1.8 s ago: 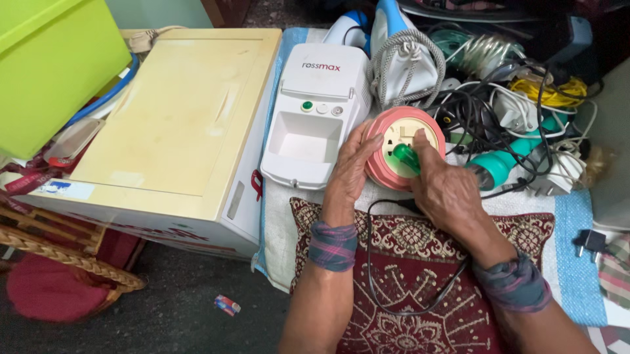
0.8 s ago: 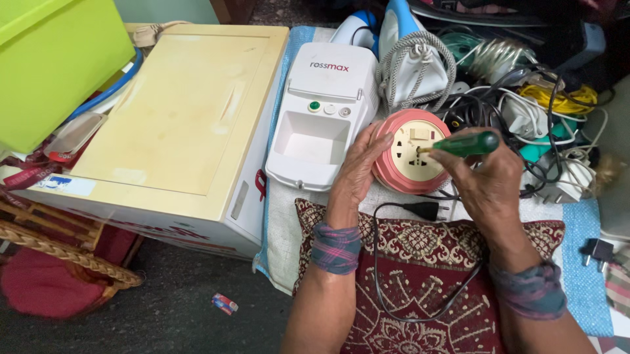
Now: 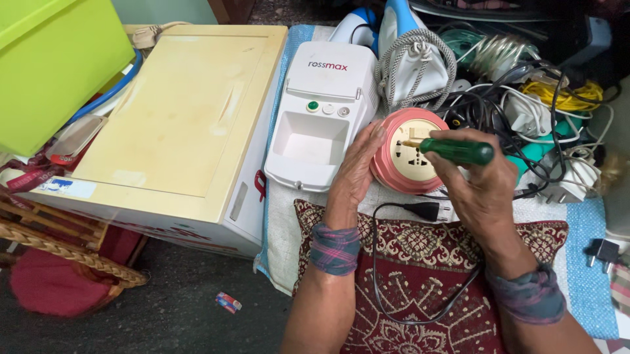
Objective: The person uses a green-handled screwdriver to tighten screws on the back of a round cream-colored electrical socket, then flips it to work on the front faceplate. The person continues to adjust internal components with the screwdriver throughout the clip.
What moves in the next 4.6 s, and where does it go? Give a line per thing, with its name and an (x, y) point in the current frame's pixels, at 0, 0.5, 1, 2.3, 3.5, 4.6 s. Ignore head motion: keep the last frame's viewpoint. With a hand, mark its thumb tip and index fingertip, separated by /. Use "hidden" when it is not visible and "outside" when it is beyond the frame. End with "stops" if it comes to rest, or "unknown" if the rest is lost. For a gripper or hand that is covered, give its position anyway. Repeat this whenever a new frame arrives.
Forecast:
green-handled screwdriver: (449, 149) (457, 152) (442, 152) (483, 146) (500, 143) (473, 143)
left hand: (381, 132)/(382, 122) (383, 133)/(381, 122) (384, 134)/(382, 122) (391, 140)/(378, 121) (394, 142)/(380, 120) (391, 127)/(377, 123)
right hand: (428, 155)/(444, 139) (437, 156)/(459, 139) (424, 159)/(441, 143) (468, 145)/(486, 140) (480, 140)/(499, 132) (455, 146)/(470, 136)

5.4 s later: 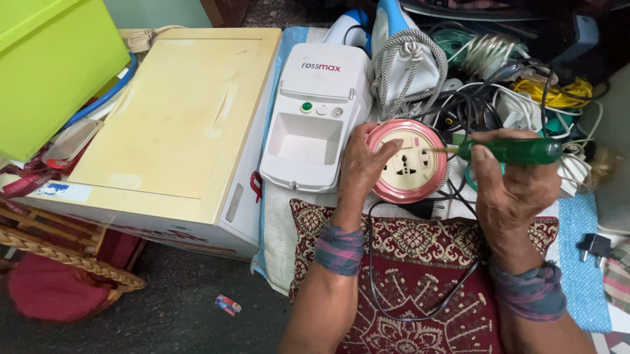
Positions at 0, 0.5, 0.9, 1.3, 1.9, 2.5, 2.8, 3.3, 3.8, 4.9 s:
green-handled screwdriver: (496, 150) (450, 158) (413, 168) (480, 146) (483, 146) (467, 147) (482, 146) (484, 146) (483, 146) (460, 154)
left hand: (402, 141)/(374, 126) (387, 131)/(377, 125) (384, 131)/(377, 125) (384, 133)/(375, 124) (384, 132)/(375, 125) (386, 132)/(375, 124) (386, 131)/(375, 124) (379, 128)/(375, 123) (381, 128)/(375, 123) (390, 133)/(373, 123)
right hand: (480, 146)/(496, 135) (445, 165)/(444, 138) (424, 181)/(416, 142) (459, 146)/(485, 130) (471, 142)/(488, 133) (451, 148)/(457, 135) (460, 147)/(475, 135) (463, 150)/(476, 135) (461, 148)/(473, 133) (448, 161)/(460, 142)

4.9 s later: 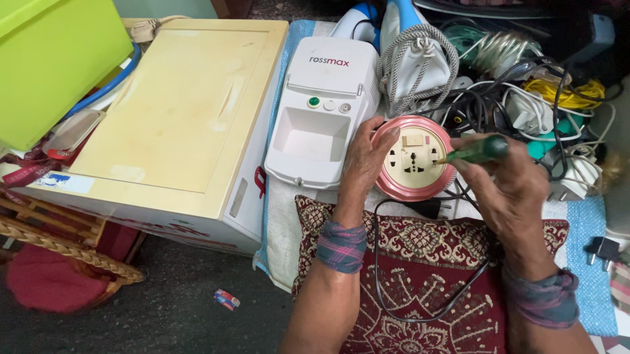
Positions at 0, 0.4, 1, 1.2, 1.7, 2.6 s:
green-handled screwdriver: (472, 152) (472, 157) (463, 165) (447, 165) (464, 164) (463, 163)
left hand: (399, 129)/(381, 119) (398, 130)/(382, 120) (386, 124)/(385, 119) stops
right hand: (459, 160)/(473, 141) (459, 162)/(479, 144) (437, 171)/(468, 152) (428, 175)/(449, 155) (441, 168)/(463, 152) (440, 165)/(447, 151)

